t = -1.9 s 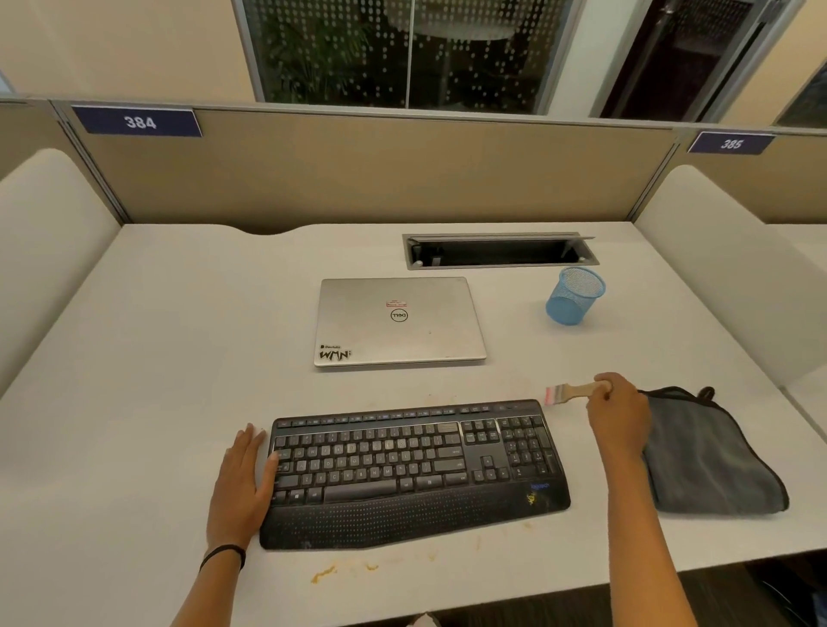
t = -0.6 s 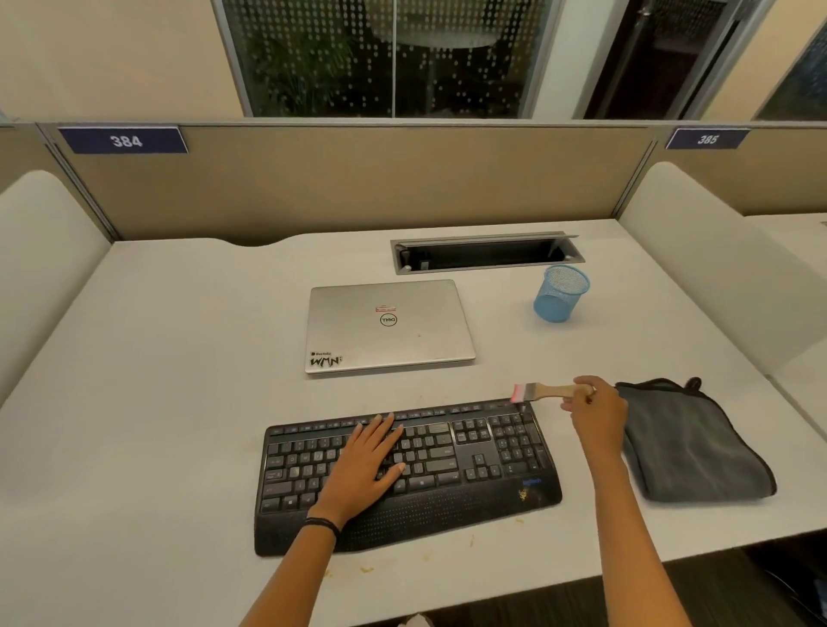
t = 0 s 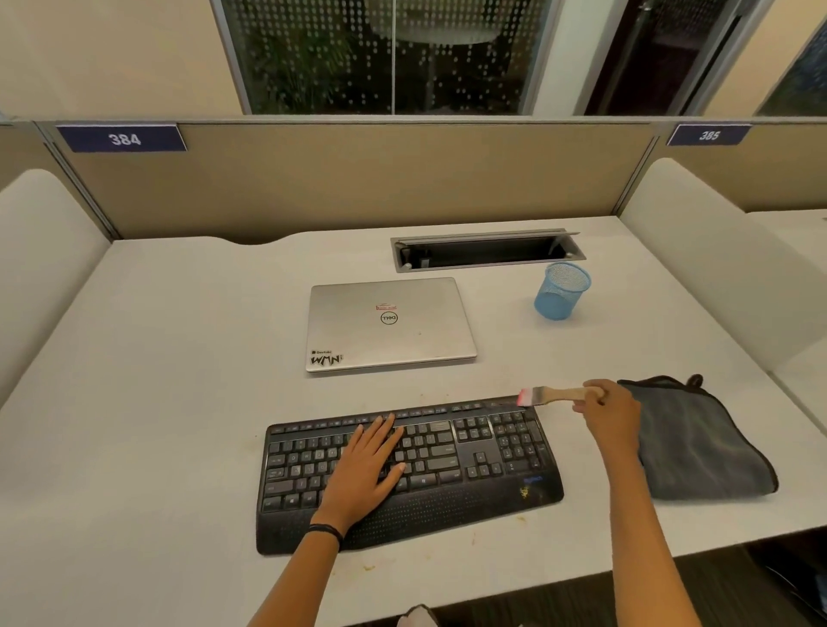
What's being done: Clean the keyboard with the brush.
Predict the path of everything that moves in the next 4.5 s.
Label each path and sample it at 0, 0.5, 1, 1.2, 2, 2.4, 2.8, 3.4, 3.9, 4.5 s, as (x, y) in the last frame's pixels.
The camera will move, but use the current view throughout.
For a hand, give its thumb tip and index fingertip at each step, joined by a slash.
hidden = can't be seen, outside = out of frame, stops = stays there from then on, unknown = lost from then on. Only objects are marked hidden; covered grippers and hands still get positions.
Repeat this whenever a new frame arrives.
small wooden brush with pink bristles: (557, 396) (564, 411) (560, 398) (532, 407) (531, 421) (539, 440) (540, 432) (535, 443) (534, 445) (536, 436)
left hand: (406, 461)/(403, 424) (445, 468)/(437, 417) (467, 479)/(456, 418) stops
right hand: (593, 394)/(582, 388) (603, 404)/(592, 397) (596, 396)/(585, 386) (560, 399)/(547, 393) (555, 408)/(538, 409) (568, 424)/(549, 424) (567, 425)/(551, 419) (567, 435)/(548, 428) (564, 434)/(547, 430) (564, 429)/(551, 421)

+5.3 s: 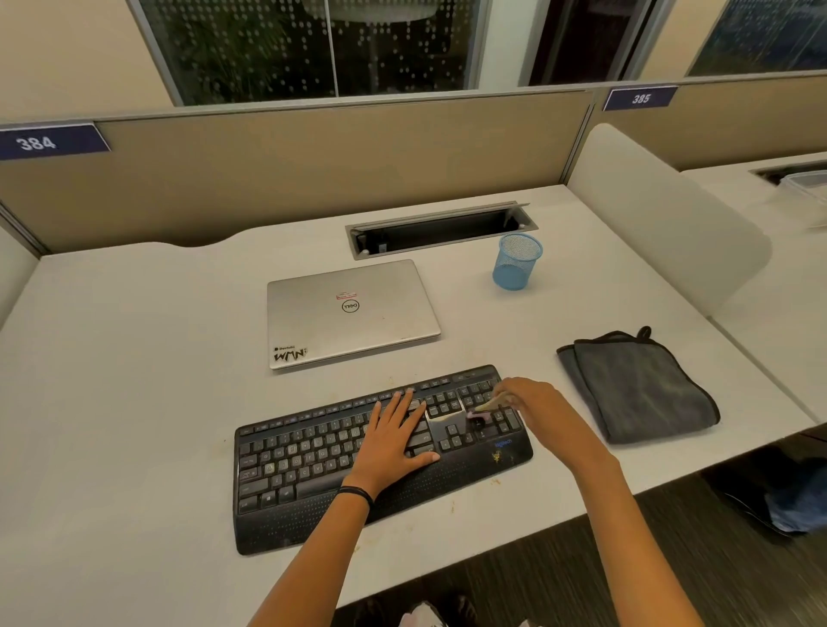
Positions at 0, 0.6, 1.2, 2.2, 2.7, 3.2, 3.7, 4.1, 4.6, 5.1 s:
small wooden brush with pink bristles: (494, 405) (498, 402) (492, 403) (487, 408) (488, 421) (489, 414) (495, 431) (505, 435) (513, 401) (504, 385)
right hand: (507, 402)/(493, 395) (517, 397)/(504, 391) (513, 399)/(496, 394) (505, 397)/(491, 391) (506, 402)/(493, 403) (502, 399)/(490, 388) (514, 410)/(498, 408) (529, 417)/(512, 416) (538, 386)/(524, 383) (526, 367)/(515, 365)

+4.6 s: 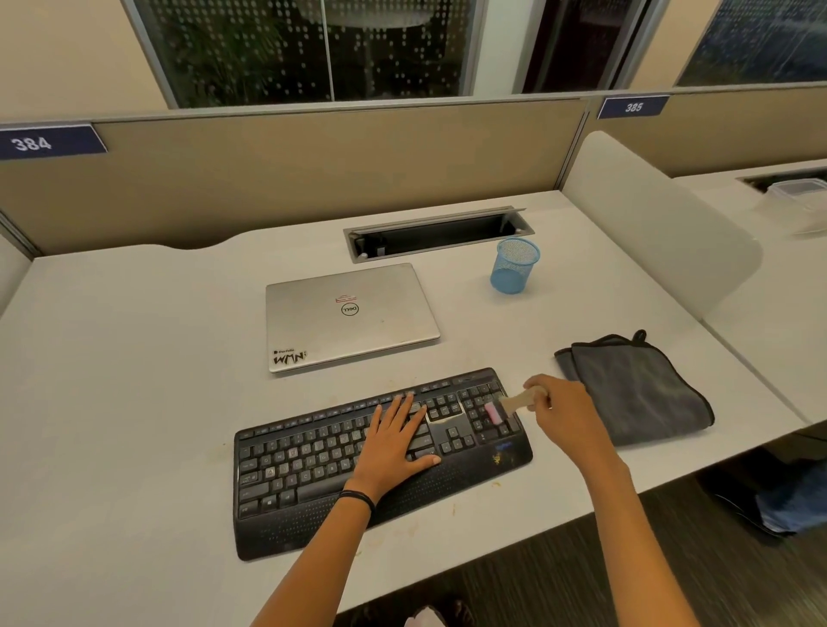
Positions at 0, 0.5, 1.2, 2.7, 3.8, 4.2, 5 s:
small wooden brush with pink bristles: (514, 403) (505, 388) (496, 382) (507, 385) (499, 391) (499, 393) (510, 378)
right hand: (539, 388)/(525, 386) (527, 370)/(515, 368) (520, 369)/(508, 360) (522, 371)/(517, 360) (521, 377)/(507, 376) (525, 379)/(511, 379) (535, 366)/(522, 363)

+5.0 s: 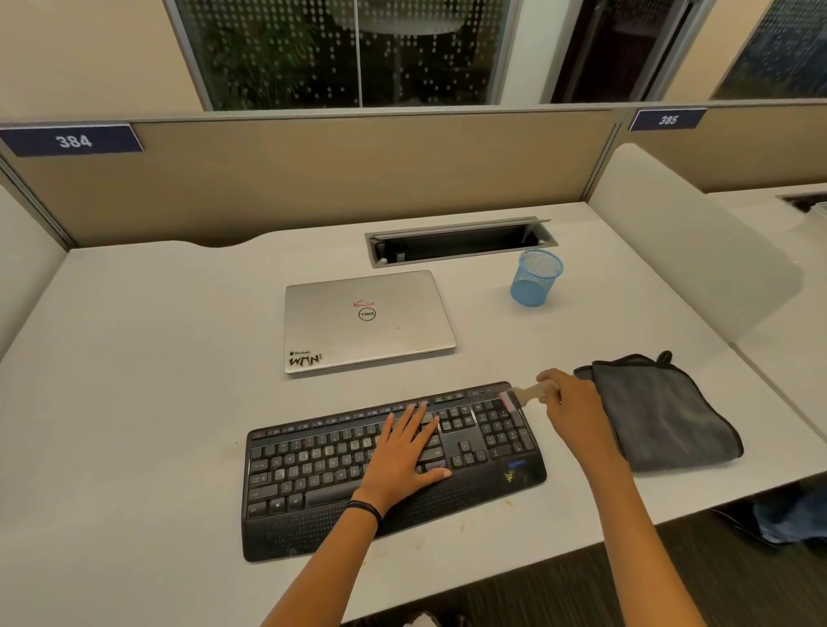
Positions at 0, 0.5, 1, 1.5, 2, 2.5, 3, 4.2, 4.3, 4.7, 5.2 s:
small wooden brush with pink bristles: (527, 394) (520, 383) (504, 371) (535, 377) (496, 389) (501, 387) (510, 377) (544, 390) (541, 394) (543, 396) (548, 400)
right hand: (554, 384)/(540, 380) (552, 377)/(535, 375) (536, 362)/(520, 364) (565, 370)/(554, 369) (533, 381)/(517, 381) (540, 378)/(524, 379) (546, 370)/(531, 369) (564, 386)/(551, 383) (565, 391)/(550, 388) (569, 394)/(555, 388) (577, 403)/(564, 395)

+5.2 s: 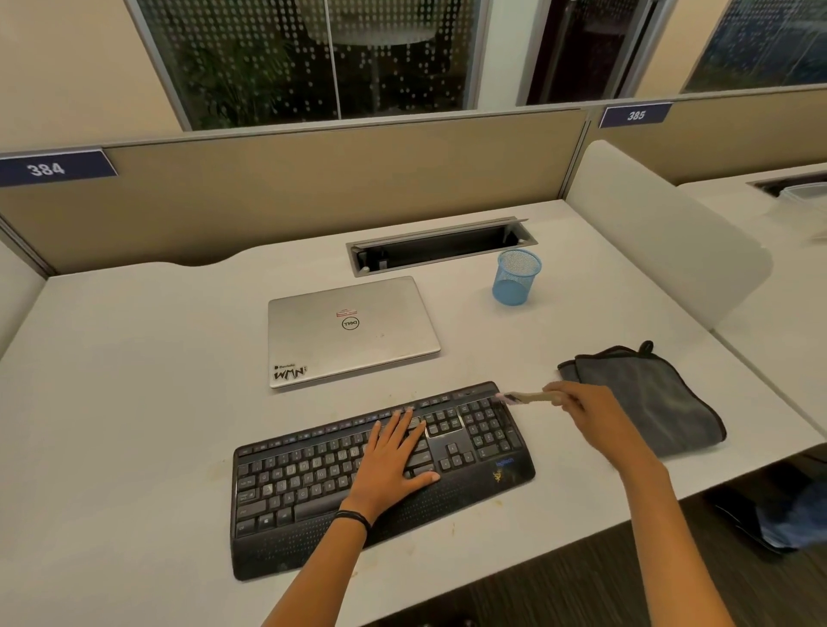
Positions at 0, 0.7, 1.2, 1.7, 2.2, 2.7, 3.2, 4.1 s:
small wooden brush with pink bristles: (530, 397) (533, 417) (530, 409) (522, 408) (525, 424) (512, 418) (503, 425) (511, 432)
right hand: (557, 398)/(545, 391) (560, 410)/(544, 408) (557, 408)/(539, 404) (550, 407)/(532, 399) (552, 411)/(535, 411) (539, 399)/(519, 403) (522, 397)/(507, 407) (528, 407)/(514, 415)

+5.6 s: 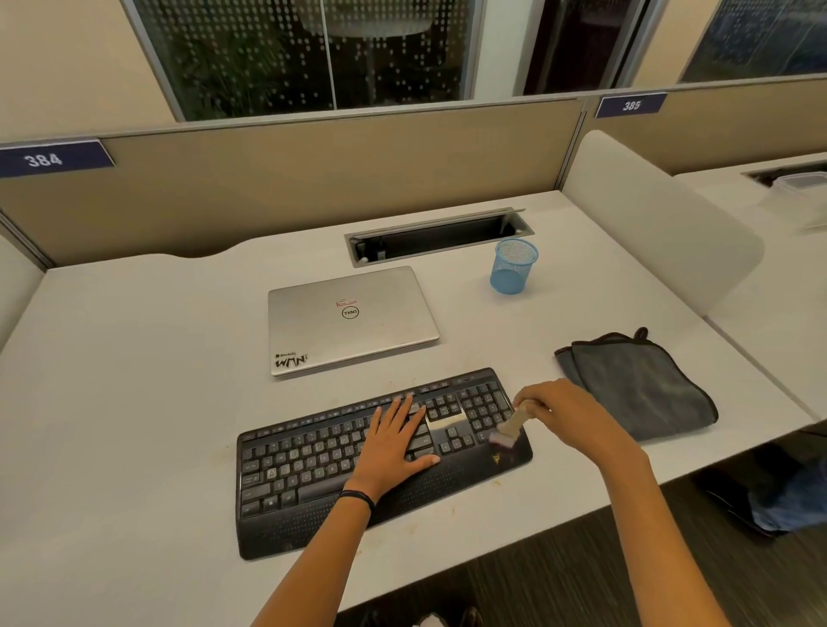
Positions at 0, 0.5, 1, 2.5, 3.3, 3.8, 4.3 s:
small wooden brush with pink bristles: (513, 424) (512, 420) (516, 432) (538, 429) (494, 413) (486, 415) (491, 436)
right hand: (527, 399)/(514, 405) (527, 414)/(515, 413) (536, 435)/(517, 422) (546, 424)/(535, 418) (507, 414)/(494, 402) (494, 412)/(481, 406) (498, 426)/(484, 425)

